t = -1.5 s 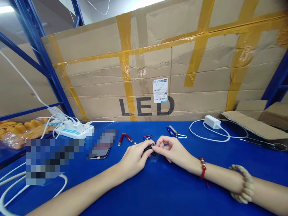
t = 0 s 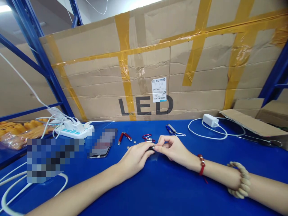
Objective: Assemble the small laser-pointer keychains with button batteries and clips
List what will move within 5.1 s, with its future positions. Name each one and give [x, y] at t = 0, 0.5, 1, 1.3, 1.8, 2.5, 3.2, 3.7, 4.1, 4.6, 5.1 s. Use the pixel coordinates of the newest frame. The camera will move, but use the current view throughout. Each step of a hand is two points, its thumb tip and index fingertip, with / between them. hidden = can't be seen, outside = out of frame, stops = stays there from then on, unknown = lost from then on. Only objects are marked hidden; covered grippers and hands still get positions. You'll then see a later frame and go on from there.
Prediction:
left hand: [153, 150]/[157, 149] [151, 151]/[155, 153] [150, 151]/[153, 154] [152, 153]/[155, 154] [152, 152]/[161, 148] [151, 149]/[157, 147] [151, 148]/[157, 147] [149, 146]/[153, 151] [150, 151]/[154, 155] [151, 153]/[155, 157] [151, 153]/[157, 153]
right hand: [151, 148]/[160, 150] [153, 151]/[161, 154] [152, 152]/[160, 155] [154, 153]/[160, 155] [152, 149]/[162, 152] [152, 145]/[161, 154] [153, 143]/[161, 150] [154, 147]/[154, 147] [154, 150]/[158, 155] [153, 154]/[162, 157] [153, 154]/[165, 156]

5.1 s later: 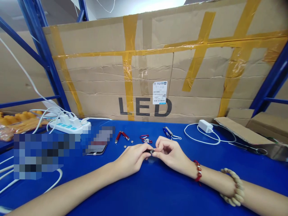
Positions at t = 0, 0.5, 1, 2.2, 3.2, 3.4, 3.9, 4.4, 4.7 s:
small metal laser-pointer cap: [152, 152] [151, 150] [151, 146] [151, 147] [151, 146] [151, 146] [152, 148] [153, 155] [152, 152]
right hand: [150, 154]/[162, 156] [150, 151]/[160, 153] [151, 145]/[157, 149] [151, 144]/[156, 148] [151, 144]/[157, 150] [151, 144]/[157, 150] [151, 147]/[159, 151] [150, 158]/[160, 156] [150, 153]/[157, 154]

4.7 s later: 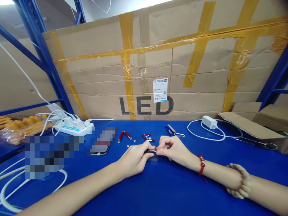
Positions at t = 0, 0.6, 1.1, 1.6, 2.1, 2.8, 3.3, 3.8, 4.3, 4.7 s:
black laser-pointer keychain body: [150, 151] [149, 151] [161, 159] [149, 145] [146, 145] [145, 147] stops
small metal laser-pointer cap: [155, 151] [154, 151] [164, 160] [161, 162] hidden hidden [155, 154] [154, 151] stops
left hand: [151, 152]/[154, 154] [150, 152]/[152, 155] [159, 160]/[158, 164] [151, 146]/[156, 144] [151, 145]/[153, 142] [150, 145]/[152, 143] stops
right hand: [153, 151]/[160, 152] [154, 151]/[162, 155] [153, 146]/[163, 164] [155, 138]/[156, 151] [152, 154]/[157, 161] [150, 160]/[154, 162] [149, 160]/[152, 155] [154, 153]/[150, 155] stops

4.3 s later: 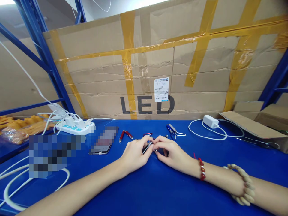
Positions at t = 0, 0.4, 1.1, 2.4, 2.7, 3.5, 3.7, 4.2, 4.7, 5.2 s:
small metal laser-pointer cap: [156, 151] [156, 151] [155, 148] [155, 148] [155, 149] [156, 149] [156, 148] [156, 148] [155, 143] [155, 141]
right hand: [158, 152]/[151, 154] [157, 152]/[152, 154] [157, 151]/[154, 149] [160, 150]/[154, 148] [159, 152]/[153, 148] [158, 151]/[154, 149] [158, 151]/[154, 149] [158, 151]/[153, 150] [157, 143]/[151, 142] [156, 140]/[152, 137]

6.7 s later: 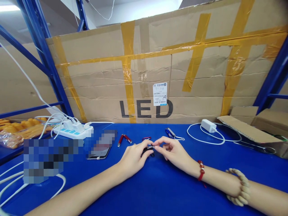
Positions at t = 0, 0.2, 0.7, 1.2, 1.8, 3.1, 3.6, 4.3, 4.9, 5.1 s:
left hand: [151, 150]/[154, 145] [151, 150]/[154, 145] [151, 150]/[154, 147] [151, 151]/[154, 148] [151, 151]/[154, 147] [151, 151]/[154, 147] [151, 151]/[154, 147] [151, 151]/[154, 147] [150, 150]/[154, 148] [151, 152]/[154, 153]
right hand: [154, 146]/[153, 146] [154, 146]/[153, 146] [154, 147]/[153, 147] [153, 147]/[153, 148] [153, 147]/[153, 148] [153, 147]/[153, 148] [153, 147]/[153, 148] [153, 147]/[153, 148] [154, 149]/[155, 150] [155, 152]/[157, 155]

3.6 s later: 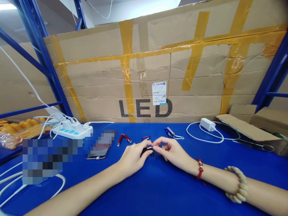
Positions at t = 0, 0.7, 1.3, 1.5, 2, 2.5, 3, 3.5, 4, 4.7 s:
black laser-pointer keychain body: [146, 149] [146, 149] [148, 148] [150, 150] [151, 153] [151, 154] [150, 152] [146, 147] [150, 153] [151, 152]
small metal laser-pointer cap: [152, 147] [152, 147] [153, 147] [154, 150] [155, 153] [155, 153] [155, 151] [153, 145] [154, 152] [154, 152]
left hand: [151, 150]/[154, 147] [151, 150]/[154, 147] [150, 149]/[153, 147] [150, 151]/[154, 152] [150, 154]/[152, 157] [150, 154]/[152, 158] [151, 153]/[153, 154] [151, 149]/[154, 144] [152, 155]/[160, 148] [152, 154]/[158, 152]
right hand: [153, 146]/[152, 147] [152, 146]/[152, 147] [154, 148]/[155, 149] [154, 151]/[156, 154] [154, 154]/[159, 157] [154, 154]/[162, 157] [153, 152]/[162, 156] [155, 145]/[156, 149] [153, 153]/[158, 156] [152, 151]/[160, 157]

